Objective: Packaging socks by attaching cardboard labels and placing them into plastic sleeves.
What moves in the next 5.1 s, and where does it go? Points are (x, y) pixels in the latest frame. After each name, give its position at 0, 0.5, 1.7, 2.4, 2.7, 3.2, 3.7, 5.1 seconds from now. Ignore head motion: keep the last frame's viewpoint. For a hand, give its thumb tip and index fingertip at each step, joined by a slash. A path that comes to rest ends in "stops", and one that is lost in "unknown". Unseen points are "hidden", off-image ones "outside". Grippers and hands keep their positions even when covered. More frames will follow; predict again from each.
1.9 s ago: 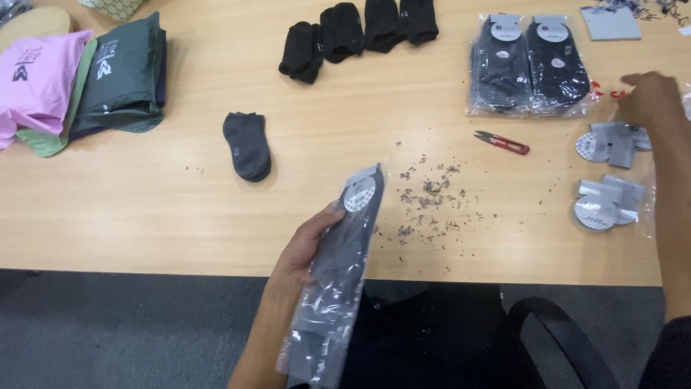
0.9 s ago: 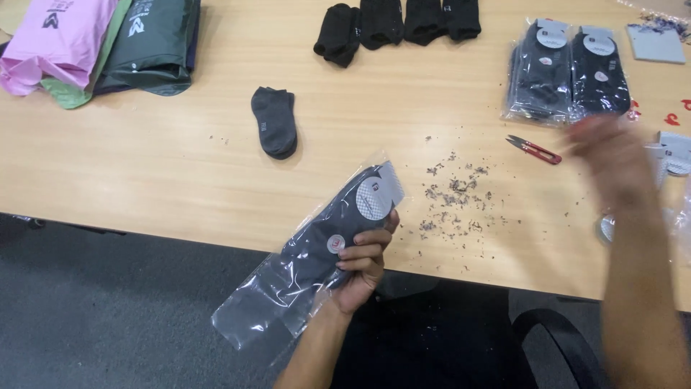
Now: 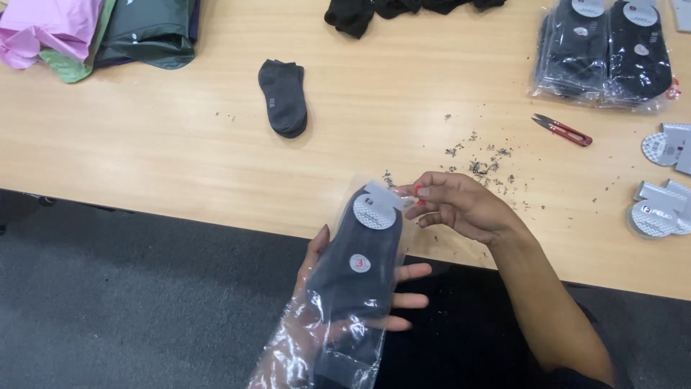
gray socks packaged in a clear sleeve: (356, 270) (357, 269) (384, 286) (394, 295) stops
small red plastic hook: (419, 193) (411, 207) (458, 181) (433, 207) (430, 212) (434, 210) (441, 199) hidden
left hand: (322, 228)/(412, 241) (329, 238)/(406, 233) (381, 268)/(394, 246) (390, 276)/(406, 257) (390, 279)/(407, 255) (392, 281)/(410, 254) (392, 284)/(410, 262) (391, 275)/(401, 275)
right hand: (420, 194)/(415, 194) (413, 205)/(411, 207) (453, 185)/(456, 180) (439, 205)/(442, 196) (438, 211)/(437, 200) (440, 206)/(442, 199) (447, 196)/(446, 183) (434, 232)/(422, 219)

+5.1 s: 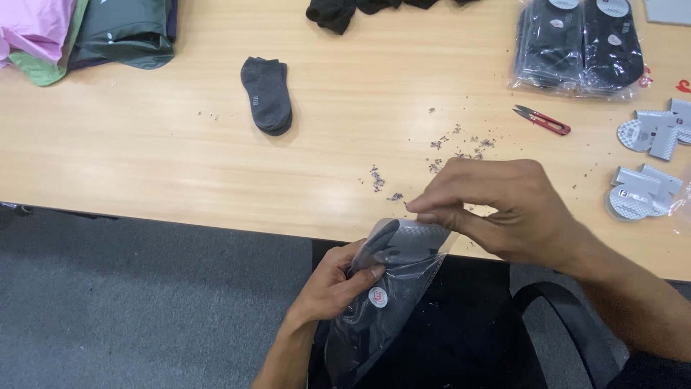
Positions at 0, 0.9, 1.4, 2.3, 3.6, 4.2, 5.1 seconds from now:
gray socks packaged in a clear sleeve: (383, 290) (382, 282) (366, 156) (354, 108) (355, 104) (362, 98) (363, 114)
small red plastic hook: hidden (419, 192) (369, 78) (342, 63) (342, 63) (347, 68) (344, 71)
left hand: (382, 268)/(391, 268) (381, 264)/(396, 243) (368, 181)/(369, 167) (364, 128)/(358, 124) (346, 149)/(349, 148) (355, 137)/(354, 131) (353, 153)/(346, 155)
right hand: (422, 222)/(410, 210) (415, 181)/(409, 177) (361, 72)/(365, 78) (389, 125)/(392, 144) (399, 142)/(395, 142) (411, 125)/(409, 124) (395, 143)/(405, 142)

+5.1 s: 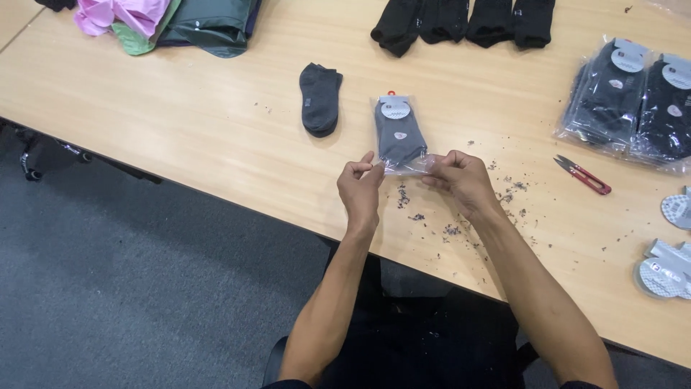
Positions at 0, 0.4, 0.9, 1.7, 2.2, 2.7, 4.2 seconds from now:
gray socks packaged in a clear sleeve: (399, 135) (398, 140) (410, 145) (458, 160) (469, 178) (461, 189) (620, 88)
small red plastic hook: (391, 93) (390, 96) (408, 99) (471, 84) (489, 94) (484, 112) (634, 34)
left hand: (383, 169)/(376, 169) (391, 157)/(368, 158) (397, 170)/(379, 158) (445, 199)/(432, 170) (447, 230)/(439, 190) (441, 236)/(440, 207) (352, 194)/(350, 186)
right hand: (425, 168)/(435, 169) (429, 180)/(439, 158) (428, 161)/(421, 158) (474, 206)/(479, 173) (474, 235)/(487, 195) (461, 241)/(477, 201) (627, 103)/(657, 95)

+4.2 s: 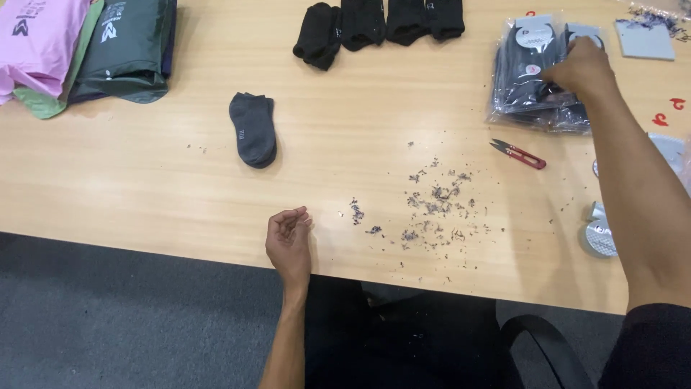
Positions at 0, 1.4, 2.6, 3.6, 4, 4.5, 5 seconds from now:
gray ankle socks: (254, 130) (254, 130) (296, 197) (438, 250) (452, 254) (442, 211) (441, 180)
silver cardboard label: (600, 232) (600, 232) (600, 232) (600, 232) (600, 232) (600, 232) (579, 237)
left hand: (302, 220)/(298, 213) (270, 117)/(250, 92) (305, 166)/(293, 153) (444, 224)/(428, 227) (439, 204)/(445, 226) (422, 177)/(424, 184) (434, 141)/(450, 138)
right hand: (541, 76)/(564, 65) (485, 186)/(480, 179) (474, 230)/(469, 221) (474, 222)/(449, 220) (509, 200)/(479, 215) (603, 239)/(631, 224) (565, 241)/(604, 213)

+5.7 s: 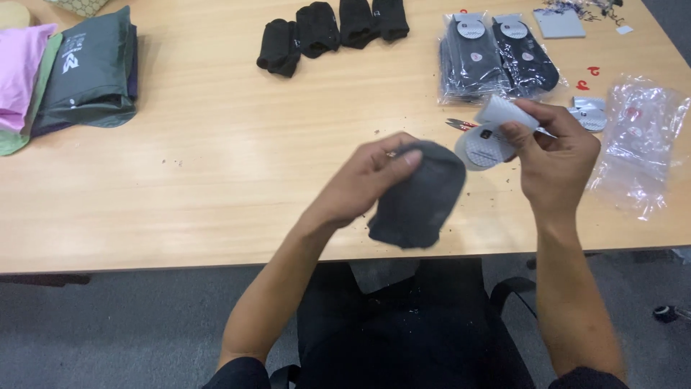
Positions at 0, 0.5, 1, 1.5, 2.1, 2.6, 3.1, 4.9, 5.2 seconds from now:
gray ankle socks: (419, 194) (403, 194) (391, 193) (397, 188) (406, 180) (448, 178) (437, 192) (375, 199) (364, 207)
silver cardboard label: (493, 133) (454, 142) (425, 170) (424, 160) (420, 161) (465, 155) (461, 159) (367, 162) (348, 165)
clear plastic sleeve: (639, 143) (639, 143) (639, 143) (639, 143) (639, 143) (639, 143) (639, 143) (676, 115) (562, 173)
left hand: (417, 153)/(431, 157) (409, 159)/(419, 159) (412, 162)/(422, 148) (407, 149)/(409, 136) (401, 148)/(387, 145) (428, 144)/(420, 132) (437, 147)/(435, 146) (349, 158)/(365, 151) (330, 160)/(351, 156)
right hand: (506, 120)/(516, 104) (483, 124)/(475, 106) (440, 168)/(432, 135) (432, 165)/(424, 126) (421, 167)/(416, 135) (449, 156)/(468, 120) (444, 163)/(438, 145) outside (569, 153)/(560, 148)

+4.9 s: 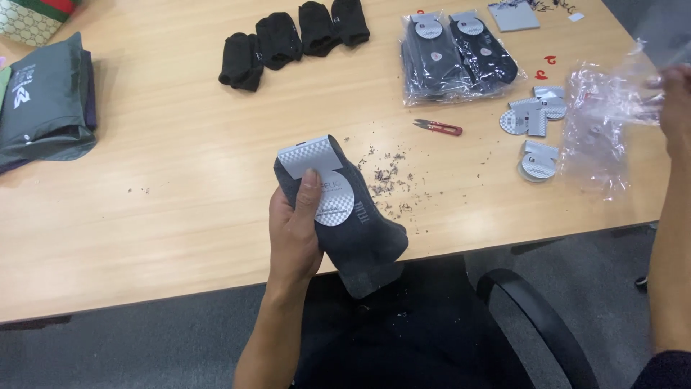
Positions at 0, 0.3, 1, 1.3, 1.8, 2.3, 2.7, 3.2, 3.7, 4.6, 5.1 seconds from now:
gray ankle socks: (343, 211) (333, 221) (313, 220) (301, 221) (295, 225) (299, 221) (303, 198) (265, 182) (272, 190) (405, 181) (579, 189)
silver cardboard label: (322, 180) (303, 186) (282, 192) (272, 193) (267, 198) (272, 196) (283, 171) (248, 151) (251, 152) (408, 151) (588, 144)
clear plastic sleeve: (632, 95) (528, 163) (446, 177) (446, 177) (443, 175) (442, 175) (439, 179) (422, 189) stops
small round white sticker: hidden hidden (435, 182) (420, 187) (419, 187) (420, 186) (429, 169) (298, 210) (296, 215) (404, 213) (595, 214)
left hand: (312, 172)/(329, 162) (292, 178)/(315, 170) (268, 183)/(293, 183) (256, 186)/(279, 184) (252, 190)/(274, 187) (256, 189)/(277, 184) (269, 166)/(291, 159) (229, 147)/(256, 142) (227, 147)/(252, 149) (408, 144)/(404, 137) (450, 246)/(455, 201)
right hand: (663, 72)/(658, 73) (533, 142)/(525, 138) (435, 191)/(437, 177) (435, 191)/(438, 184) (423, 188)/(430, 178) (422, 191)/(424, 187) (431, 174)/(431, 170) (304, 216)/(308, 207) (291, 217)/(302, 155) (415, 158)/(407, 161) (595, 155)/(579, 160)

